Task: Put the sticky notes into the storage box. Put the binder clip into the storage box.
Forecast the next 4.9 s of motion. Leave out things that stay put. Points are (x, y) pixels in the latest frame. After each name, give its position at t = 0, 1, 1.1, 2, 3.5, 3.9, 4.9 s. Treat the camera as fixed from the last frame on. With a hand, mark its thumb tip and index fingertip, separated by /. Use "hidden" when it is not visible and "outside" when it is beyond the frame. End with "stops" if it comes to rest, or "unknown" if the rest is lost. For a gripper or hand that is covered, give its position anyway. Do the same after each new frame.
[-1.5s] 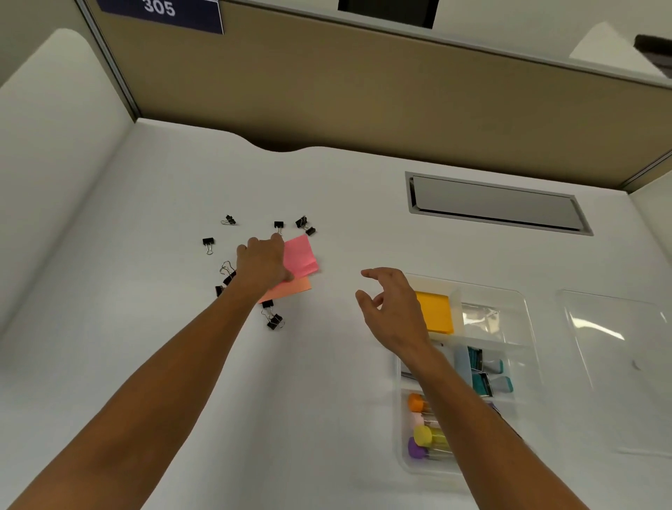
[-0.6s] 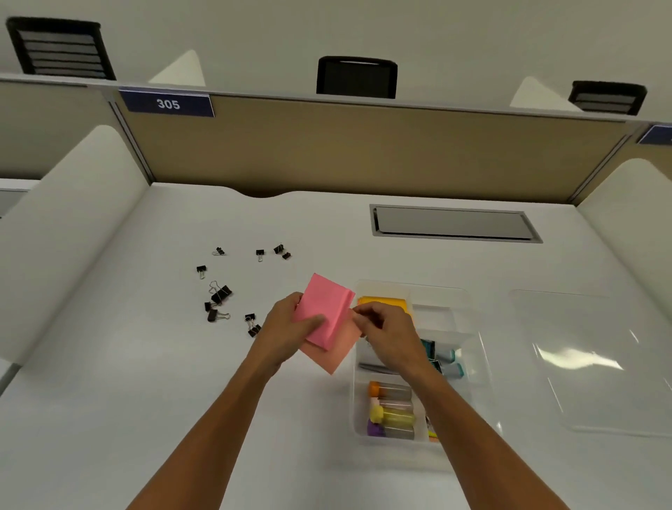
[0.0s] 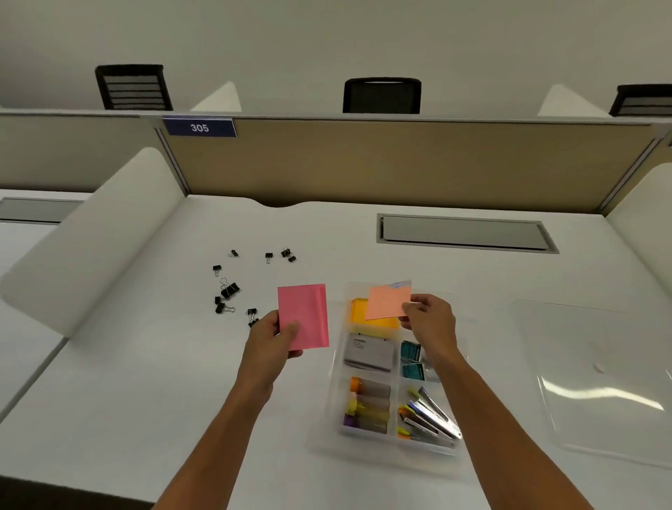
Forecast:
pink sticky note pad: (303, 315) (329, 319) (331, 319) (366, 299) (364, 310) stops
orange sticky note pad: (387, 301) (377, 313) (373, 316) (368, 324) hidden hidden hidden
left hand: (294, 323)/(299, 312) (321, 323)/(324, 312) (321, 324)/(325, 314) (321, 329)/(320, 314) (253, 365)/(244, 349) (221, 352)/(198, 336) (232, 294)/(215, 304)
right hand: (408, 303)/(410, 296) (391, 323)/(392, 307) (387, 330)/(387, 312) (386, 308)/(386, 303) (300, 332)/(302, 312) (251, 346)/(250, 316) (248, 301)/(259, 305)

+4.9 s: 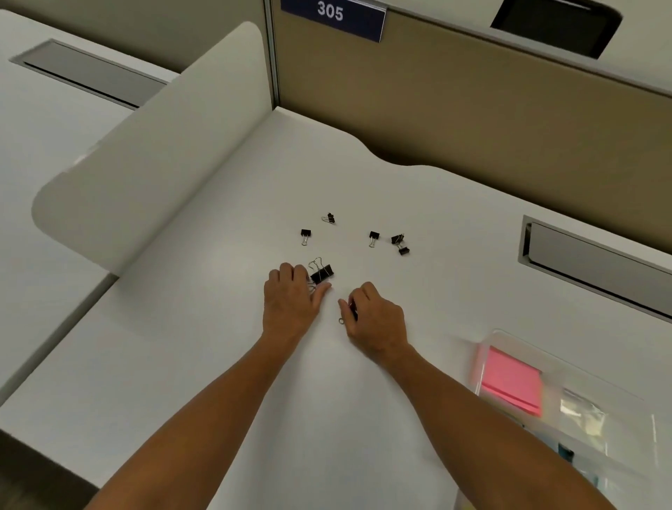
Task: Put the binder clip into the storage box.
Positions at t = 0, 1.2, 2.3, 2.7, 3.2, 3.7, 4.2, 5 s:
bunch of black binder clips: hidden (290, 271) (285, 250) (283, 242) (305, 274) (449, 343) (556, 391) (567, 401)
bunch of black binder clips: (352, 310) (404, 271) (376, 269) (365, 268) (390, 342) (523, 398) (630, 441) hidden
left hand: (326, 283)/(300, 286) (270, 239)/(295, 256) (319, 232)/(304, 237) (298, 228)/(302, 240) (304, 259)/(313, 266) (463, 315)/(483, 335) (598, 359)/(605, 382) (625, 369)/(608, 373)
right hand: (345, 301)/(357, 308) (421, 248)/(406, 259) (369, 238)/(374, 244) (369, 266)/(373, 270) (382, 320)/(382, 326) (541, 375)/(523, 370) (656, 418)/(637, 414) outside/(650, 421)

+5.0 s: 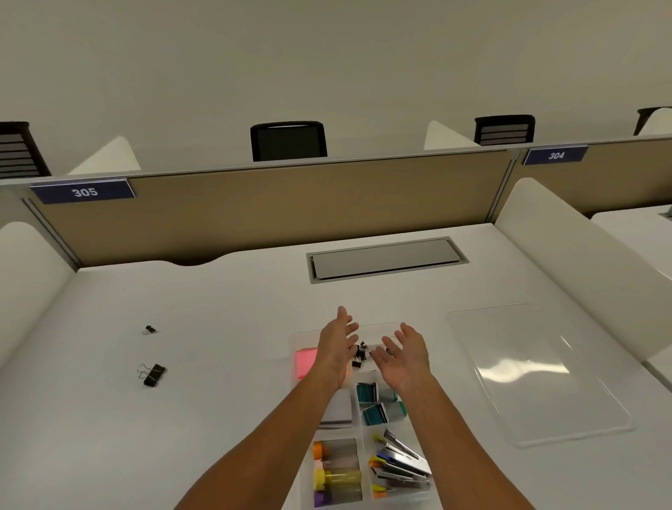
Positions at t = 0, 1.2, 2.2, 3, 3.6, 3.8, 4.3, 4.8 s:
large black binder clip: (153, 374) (153, 374) (156, 374) (153, 382) (301, 347) (353, 343) (380, 360) (380, 360)
small black binder clip: (149, 329) (149, 329) (157, 338) (272, 349) (377, 359) (391, 359) hidden hidden
left hand: (341, 310)/(352, 319) (153, 379)/(114, 372) (159, 384)/(156, 369) (155, 391)/(156, 367) (301, 354)/(298, 336) (350, 349)/(352, 331) (365, 360)/(367, 347) (450, 491)/(444, 442)
right hand: (396, 324)/(390, 331) (169, 382)/(177, 376) (152, 341)/(156, 334) (264, 381)/(264, 380) (379, 355)/(377, 350) (389, 351)/(386, 352) (454, 377)/(449, 369) (465, 426)/(460, 416)

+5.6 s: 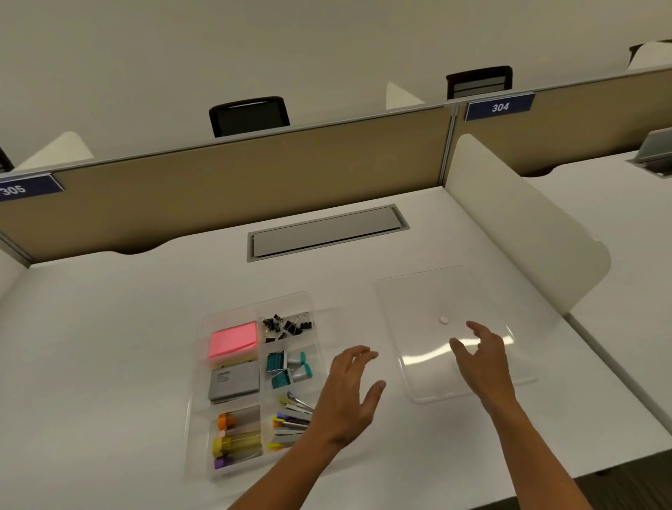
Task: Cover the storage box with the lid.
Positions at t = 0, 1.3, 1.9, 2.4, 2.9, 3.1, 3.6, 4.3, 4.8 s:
clear plastic lid: (448, 328) (440, 354) (442, 280) (355, 237) (347, 257) (323, 269) (271, 315) (268, 354) (272, 366)
left hand: (382, 381)/(377, 352) (394, 364)/(385, 363) (381, 329)/(359, 305) (361, 312)/(327, 228) (231, 293)/(226, 248) (201, 305)/(173, 256) (181, 340)/(162, 308) (198, 376)/(184, 353) (214, 378)/(207, 358)
right hand: (451, 340)/(464, 323) (497, 368)/(518, 360) (482, 335)/(504, 336) unknown

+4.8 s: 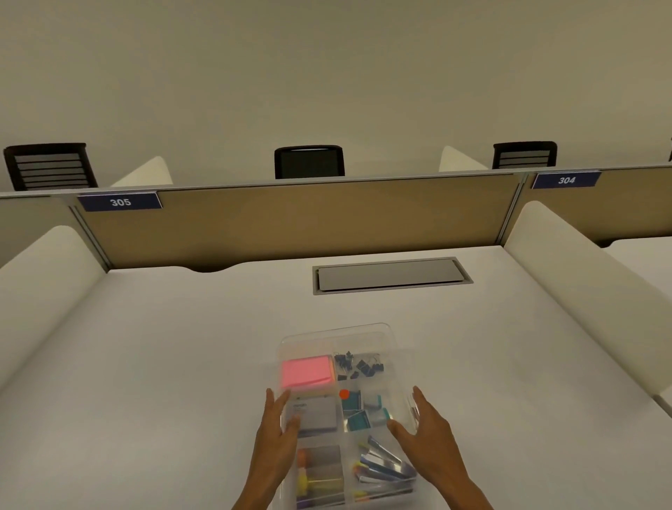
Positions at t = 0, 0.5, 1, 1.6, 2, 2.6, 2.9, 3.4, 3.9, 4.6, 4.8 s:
left hand: (298, 409)/(288, 387) (301, 404)/(276, 389) (304, 408)/(285, 389) (292, 415)/(272, 391) (288, 408)/(270, 387) (284, 405)/(266, 381) (293, 393)/(276, 375) (286, 338)/(284, 347) (283, 340)/(280, 362) (284, 340)/(277, 364) (281, 342)/(277, 369)
right hand: (385, 416)/(413, 385) (426, 407)/(425, 389) (425, 410)/(421, 392) (410, 416)/(412, 402) (394, 412)/(404, 385) (388, 406)/(398, 376) (382, 398)/(397, 369) (388, 338)/(391, 353) (385, 335)/(381, 355) (383, 336)/(384, 362) (382, 337)/(387, 366)

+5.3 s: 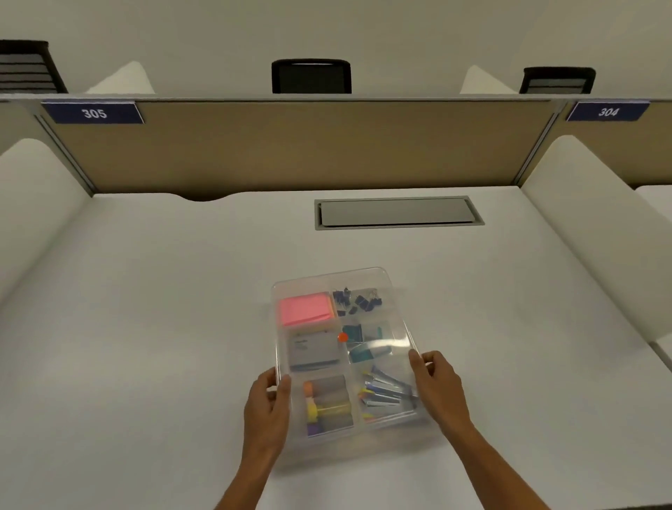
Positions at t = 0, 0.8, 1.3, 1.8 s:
clear plastic lid: (342, 347) (344, 328) (344, 311) (344, 310)
clear compartment storage box: (343, 358) (344, 339) (344, 321) (344, 321)
left hand: (286, 377)/(285, 369) (286, 348)/(287, 346) (285, 326)/(290, 330) (298, 325)/(283, 302)
right hand: (412, 353)/(415, 369) (409, 345)/(409, 371) (404, 324)/(405, 346) (402, 322)/(408, 330)

